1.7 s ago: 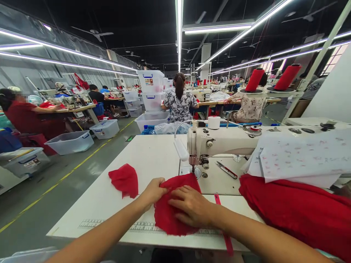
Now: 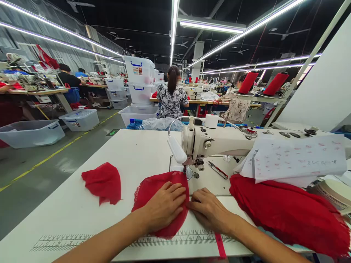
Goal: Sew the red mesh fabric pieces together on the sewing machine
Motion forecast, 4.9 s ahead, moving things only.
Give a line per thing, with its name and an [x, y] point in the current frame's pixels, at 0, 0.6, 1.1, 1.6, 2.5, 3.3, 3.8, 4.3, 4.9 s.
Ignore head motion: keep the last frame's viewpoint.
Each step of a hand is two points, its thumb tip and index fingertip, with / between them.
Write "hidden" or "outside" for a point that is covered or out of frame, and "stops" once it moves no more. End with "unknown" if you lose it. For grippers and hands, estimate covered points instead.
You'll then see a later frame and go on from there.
red mesh fabric piece: [161, 202] [159, 200] [157, 195] [160, 189] [163, 179] stops
left hand: [181, 206]/[188, 201] [176, 214]/[187, 202] [172, 216]/[184, 200] [179, 199]/[184, 188] [178, 196]/[180, 185] [173, 188]/[173, 196] [175, 195]/[177, 200] [175, 197]/[177, 200] [180, 192]/[185, 186]
right hand: [193, 207]/[187, 210] [192, 185]/[185, 185] [191, 185]/[186, 188] [192, 183]/[185, 185] [192, 181]/[188, 182] [189, 185]/[183, 185] [192, 181]/[188, 184] [193, 183]/[185, 182] [192, 183]/[185, 182]

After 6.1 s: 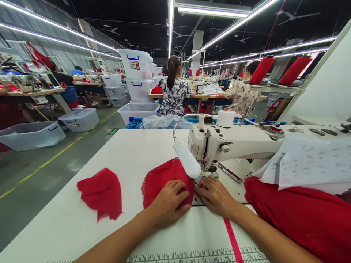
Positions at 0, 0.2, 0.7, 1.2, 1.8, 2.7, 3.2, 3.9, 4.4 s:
left hand: [189, 205]/[190, 199] [190, 208]/[191, 197] [190, 212]/[192, 200] [191, 201]/[192, 186] [193, 201]/[193, 186] [193, 211]/[195, 195] [193, 200]/[193, 185] [159, 206]/[165, 201] [179, 210]/[181, 218]
right hand: [201, 191]/[195, 193] [200, 192]/[194, 194] [198, 197]/[195, 197] [200, 191]/[193, 186] [203, 186]/[196, 187] [202, 189]/[195, 190] [201, 186]/[195, 185] [200, 194]/[193, 196] [194, 210]/[189, 199]

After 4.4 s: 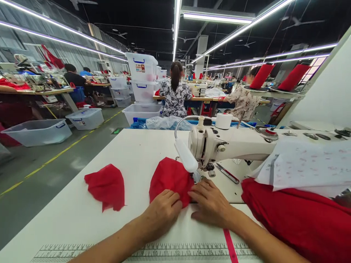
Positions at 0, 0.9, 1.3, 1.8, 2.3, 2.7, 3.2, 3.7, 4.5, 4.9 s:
red mesh fabric piece: [171, 183] [174, 185] [174, 186] [172, 181] [171, 181] [171, 178] [171, 177] [170, 175] [166, 171] [172, 211]
left hand: [178, 204]/[179, 213] [182, 203]/[189, 208] [182, 209]/[197, 205] [176, 205]/[189, 203] [178, 205]/[191, 204] [182, 201]/[193, 195] [184, 197]/[193, 193] [186, 195]/[193, 189] [186, 187]/[190, 178] [159, 217]/[167, 201]
right hand: [191, 206]/[187, 195] [201, 191]/[197, 195] [201, 193]/[195, 196] [198, 192]/[193, 195] [198, 189]/[192, 191] [198, 186]/[192, 186] [199, 188]/[193, 189] [199, 189]/[194, 190] stops

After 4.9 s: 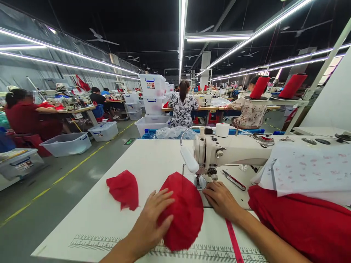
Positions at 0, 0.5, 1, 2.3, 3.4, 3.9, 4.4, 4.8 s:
red mesh fabric piece: [181, 211] [201, 213] [229, 216] outside hidden hidden [342, 247] [342, 247]
red mesh fabric piece: [124, 188] [124, 188] [124, 188] hidden [124, 200] [111, 180] [136, 212] outside
right hand: [208, 193]/[205, 197] [203, 197]/[205, 194] [268, 207]/[244, 192] outside unknown

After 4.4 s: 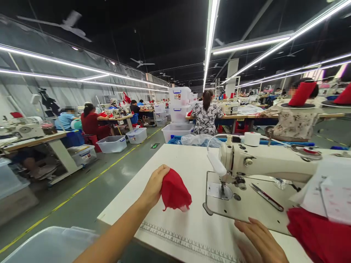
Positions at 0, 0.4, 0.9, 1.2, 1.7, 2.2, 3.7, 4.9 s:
red mesh fabric piece: [174, 191] [209, 236] [211, 240] [212, 237] [247, 245] [257, 252] [204, 225] [203, 196]
left hand: [172, 169]/[169, 177] [208, 193]/[199, 202] [211, 211]/[209, 200] [205, 212]/[217, 206] [228, 234]/[225, 227] [217, 253]/outside [207, 189]/[211, 192] [220, 200]/[221, 182]

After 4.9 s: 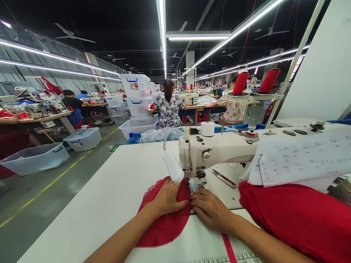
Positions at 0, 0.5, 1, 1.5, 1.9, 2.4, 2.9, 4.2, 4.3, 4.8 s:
red mesh fabric piece: [164, 213] [163, 209] [164, 202] [162, 203] [163, 205] [165, 199] [166, 195] [169, 207] stops
left hand: [186, 201]/[186, 181] [185, 200]/[188, 180] [185, 197]/[187, 177] [174, 234]/[187, 211] [180, 245]/[190, 217] [189, 226]/[193, 205] [197, 210]/[190, 192] [155, 197]/[156, 196] [154, 197]/[154, 196] [153, 196]/[154, 194]
right hand: [195, 207]/[190, 210] [194, 207]/[188, 208] [194, 202]/[187, 200] [195, 200]/[188, 199] [195, 202]/[189, 203] [197, 197]/[191, 197] [201, 196]/[193, 196] [177, 224]/[170, 209] [172, 232]/[167, 215] [201, 210]/[194, 211]

